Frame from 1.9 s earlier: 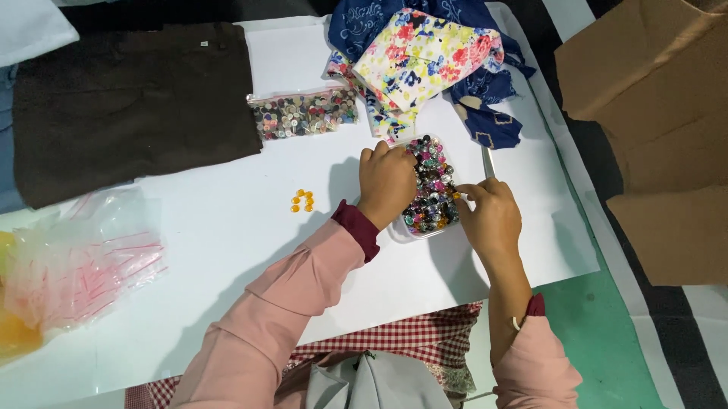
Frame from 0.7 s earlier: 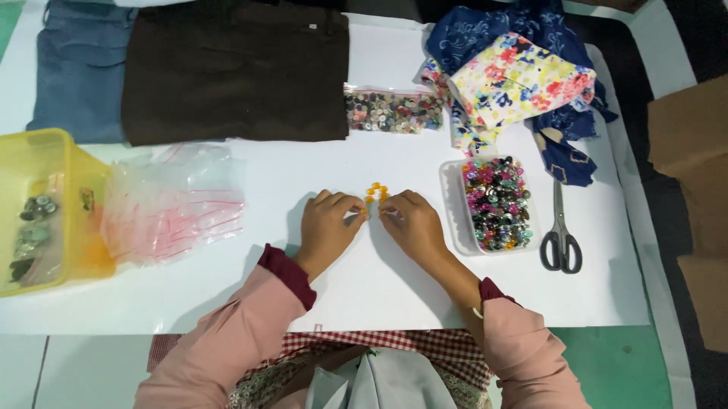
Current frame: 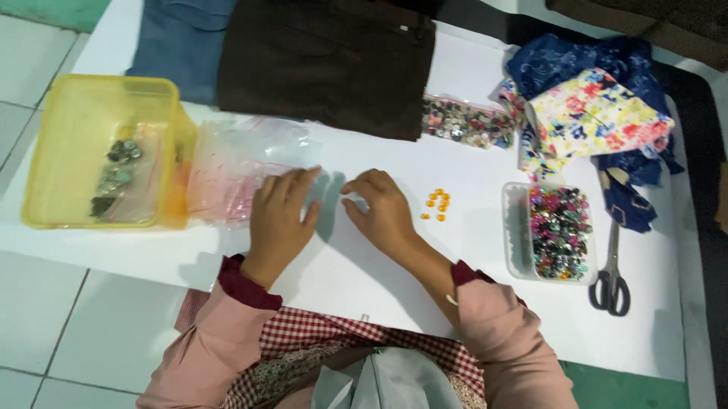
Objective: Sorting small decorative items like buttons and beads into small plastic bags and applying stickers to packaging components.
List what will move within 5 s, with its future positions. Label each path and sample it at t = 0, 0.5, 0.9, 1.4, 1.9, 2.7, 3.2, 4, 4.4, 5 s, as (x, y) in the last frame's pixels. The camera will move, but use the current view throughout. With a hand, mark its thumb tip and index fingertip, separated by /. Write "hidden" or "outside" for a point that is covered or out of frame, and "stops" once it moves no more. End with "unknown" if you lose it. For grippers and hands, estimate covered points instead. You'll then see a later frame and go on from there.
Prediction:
small clear zip bag: hidden (290, 182) (298, 175) (403, 194) (456, 198) (444, 204) (438, 207) (431, 196) (429, 193) (428, 187)
left hand: (315, 202)/(319, 169) (282, 199)/(288, 169) (291, 191)/(286, 161) (403, 197)/(403, 192) (448, 198)/(448, 198) (441, 214)/(461, 183) (442, 227)/(455, 189) (438, 211)/(433, 177) (438, 211)/(429, 171) (434, 205)/(422, 165)
right hand: (349, 198)/(346, 191) (303, 184)/(295, 168) (312, 182)/(301, 162) (414, 196)/(411, 162) (464, 205)/(468, 199) (452, 204)/(448, 196) (448, 207)/(446, 197) (442, 223)/(437, 217) (429, 225)/(427, 217) (423, 233)/(418, 223)

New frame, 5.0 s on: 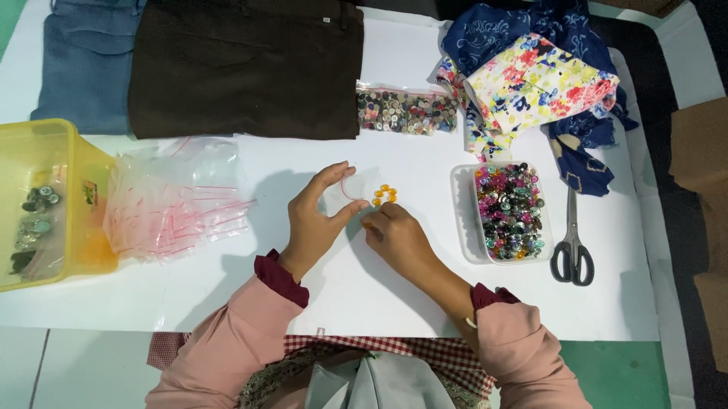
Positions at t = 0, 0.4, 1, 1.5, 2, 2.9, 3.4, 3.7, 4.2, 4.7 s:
small clear zip bag: (357, 186) (357, 194) (356, 196) (359, 196) (355, 204) (361, 199) (358, 204) (358, 202) (361, 201) (364, 199)
orange buttons: (384, 194) (384, 193) (383, 191) (384, 189) (383, 190) (382, 191) (377, 193) (373, 195) (382, 186) (390, 179)
orange button: (366, 225) (381, 192) hidden hidden hidden hidden hidden hidden hidden hidden
left hand: (367, 203)/(346, 165) (370, 206)/(352, 167) (375, 208)/(355, 169) (376, 210)/(355, 170) stops
right hand: (372, 230)/(367, 220) (377, 198)/(377, 185) (392, 207)/(386, 197) (384, 208)/(377, 200) (361, 200)/(358, 191) (397, 195)/(394, 186) (367, 195)/(364, 184) (364, 198)/(363, 185) (387, 196)/(379, 187) (387, 185)/(388, 173)

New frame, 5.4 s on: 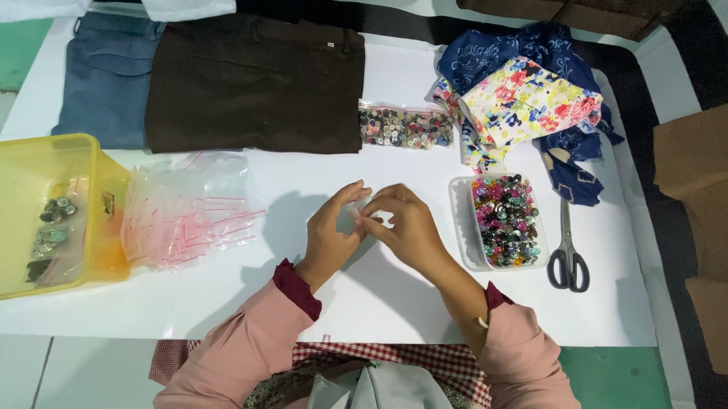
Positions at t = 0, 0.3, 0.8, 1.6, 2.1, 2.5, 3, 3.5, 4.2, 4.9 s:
small clear zip bag: (357, 216) (352, 213) (236, 225) (2, 191) (38, 233) (68, 251) hidden hidden hidden hidden
orange buttons: (368, 215) (357, 227) (243, 219) (19, 202) hidden hidden hidden hidden hidden hidden
left hand: (374, 216)/(361, 181) (361, 216)/(334, 178) (258, 238)/(237, 216) outside (21, 244)/(4, 233) (65, 268)/(46, 289) (171, 214)/(178, 182) (439, 221)/(445, 211) (475, 222)/(485, 209) (481, 221)/(490, 209)
right hand: (360, 221)/(365, 215) (359, 206)/(359, 199) (238, 209)/(220, 185) outside (108, 256)/(53, 211) (111, 251)/(109, 243) (195, 214)/(192, 209) (477, 213)/(475, 203) (495, 228)/(494, 215) (496, 228)/(497, 216)

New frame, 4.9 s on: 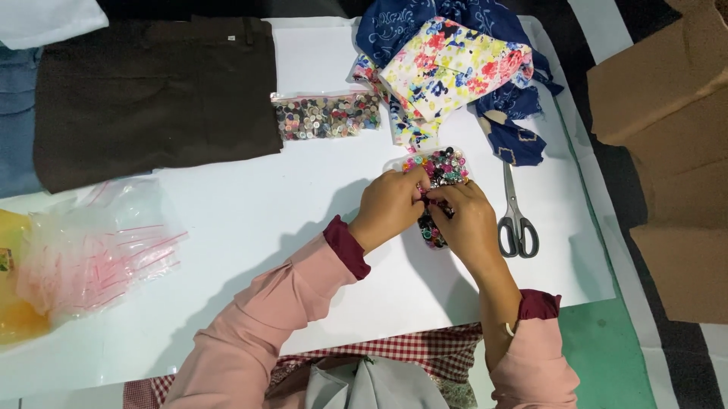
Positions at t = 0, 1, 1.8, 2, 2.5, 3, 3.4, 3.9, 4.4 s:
pink button: (419, 187) (315, 183) stops
left hand: (416, 203)/(423, 190) (311, 190)/(313, 175) (403, 198)/(406, 189) (410, 202)/(412, 187) (409, 196)/(410, 191) (380, 195)/(377, 191) (313, 202)/(312, 198) (311, 198)/(309, 193) (360, 194)/(360, 186)
right hand: (433, 208)/(430, 197) (330, 188)/(321, 161) (424, 187)/(424, 181) (428, 190)/(427, 185) (432, 188)/(432, 183) (402, 179)/(401, 170) (332, 190)/(331, 185) (327, 191)/(328, 188) (414, 171)/(405, 166)

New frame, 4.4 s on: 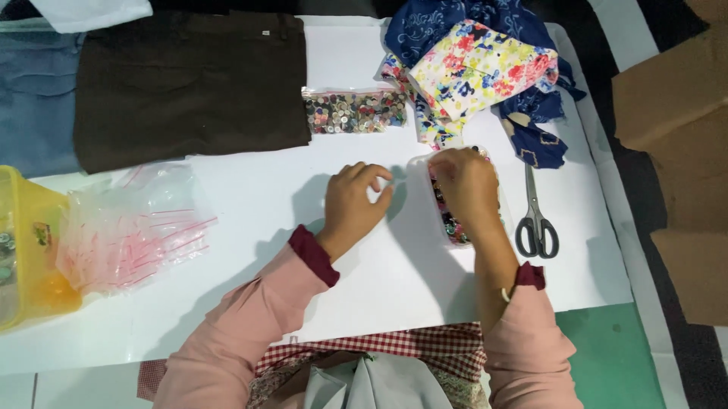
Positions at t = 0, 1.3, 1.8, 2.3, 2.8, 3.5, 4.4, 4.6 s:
pink button: hidden (425, 175) (389, 203) (337, 201) (343, 196) stops
left hand: (388, 189)/(388, 180) (425, 181)/(419, 175) (385, 208)/(381, 205) (337, 207)/(330, 205) (347, 200)/(341, 192) (435, 181)/(430, 177) (433, 165)/(437, 154) (436, 162)/(441, 152)
right hand: (440, 169)/(432, 163) (458, 171)/(458, 167) (454, 173)/(458, 167) (358, 199)/(356, 192) (370, 194)/(368, 185) (463, 179)/(462, 174) (457, 171)/(455, 164) (457, 172)/(454, 162)

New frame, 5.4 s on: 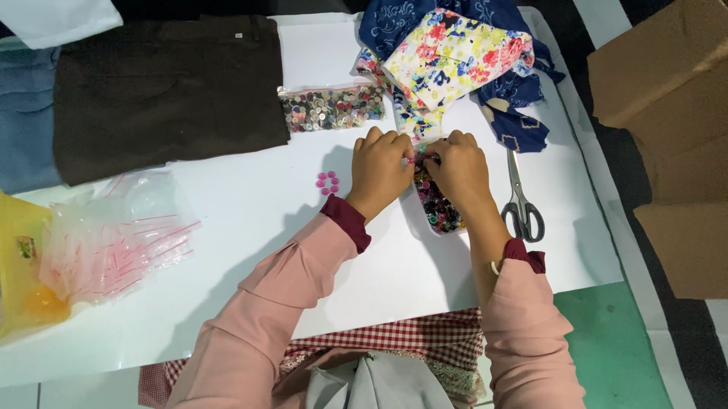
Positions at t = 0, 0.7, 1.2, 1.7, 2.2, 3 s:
pink button: (409, 160) (324, 198) stops
pink button: hidden (373, 172) (336, 197) stops
left hand: (407, 165)/(406, 161) (320, 204)/(317, 197) (323, 206)/(325, 197) (296, 214)/(293, 201) (140, 249)/(122, 220) (173, 247)/(150, 216)
right hand: (432, 161)/(431, 154) (371, 177)/(374, 171) (342, 196)/(342, 195) (339, 183)/(339, 181) (193, 225)/(184, 214) (183, 222)/(165, 214)

